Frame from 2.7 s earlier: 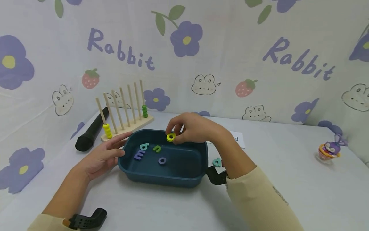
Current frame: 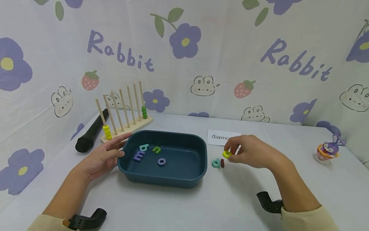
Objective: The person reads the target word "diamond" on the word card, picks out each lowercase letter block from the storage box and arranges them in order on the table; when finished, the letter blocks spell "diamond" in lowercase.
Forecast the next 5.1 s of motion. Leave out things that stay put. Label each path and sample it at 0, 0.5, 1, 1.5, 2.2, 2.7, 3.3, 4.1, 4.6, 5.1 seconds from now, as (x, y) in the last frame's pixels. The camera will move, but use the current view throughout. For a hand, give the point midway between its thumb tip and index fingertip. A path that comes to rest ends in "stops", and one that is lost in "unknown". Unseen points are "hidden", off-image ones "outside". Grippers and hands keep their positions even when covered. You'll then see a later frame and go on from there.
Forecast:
yellow letter a block: (227, 154) (229, 158) (228, 161) stops
right hand: (226, 153) (228, 156) (228, 159) (228, 161) (228, 161) (228, 158) (213, 139) (188, 134) (172, 134) (163, 137)

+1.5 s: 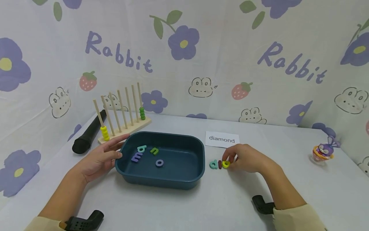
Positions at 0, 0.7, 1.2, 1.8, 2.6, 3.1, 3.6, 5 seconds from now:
right hand: (226, 162) (226, 162) (225, 159) (211, 140) (186, 135) (170, 135) (161, 138) (143, 148)

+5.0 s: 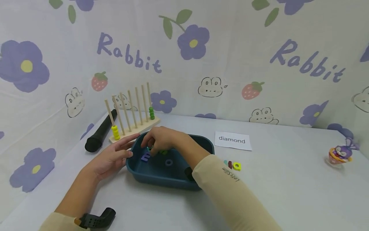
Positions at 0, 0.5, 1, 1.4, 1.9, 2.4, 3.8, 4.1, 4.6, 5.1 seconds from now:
purple letter m block: (146, 157) (146, 157) (149, 157) (150, 157) (148, 156) (150, 152) (160, 140) (163, 138) (170, 136) (185, 133)
right hand: (153, 148) (154, 152) (157, 156) (157, 156) (154, 154) (156, 151) (163, 141) (165, 139) (172, 137) (185, 134)

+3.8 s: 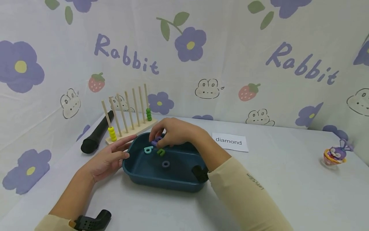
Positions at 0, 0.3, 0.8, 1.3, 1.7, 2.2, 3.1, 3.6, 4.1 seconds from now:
purple letter m block: (157, 141) (160, 139) (167, 137) (182, 134) (189, 135) (196, 138) (217, 147) (233, 150) (242, 153)
right hand: (160, 142) (162, 140) (169, 138) (182, 135) (189, 135) (196, 139) (216, 147) (230, 150) (237, 152)

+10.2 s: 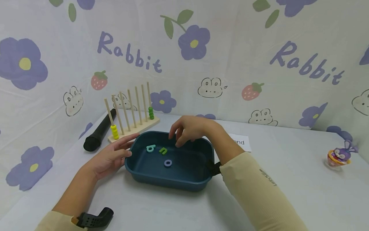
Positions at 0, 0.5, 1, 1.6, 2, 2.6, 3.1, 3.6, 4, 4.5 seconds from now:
lavender letter o block: (168, 163) (168, 163) (168, 163) (168, 163) (168, 162) (168, 163) (167, 159) (163, 148) (168, 139) (176, 135)
right hand: (178, 140) (173, 147) (170, 154) (172, 159) (173, 159) (174, 160) (172, 156) (168, 147) (173, 139) (179, 136)

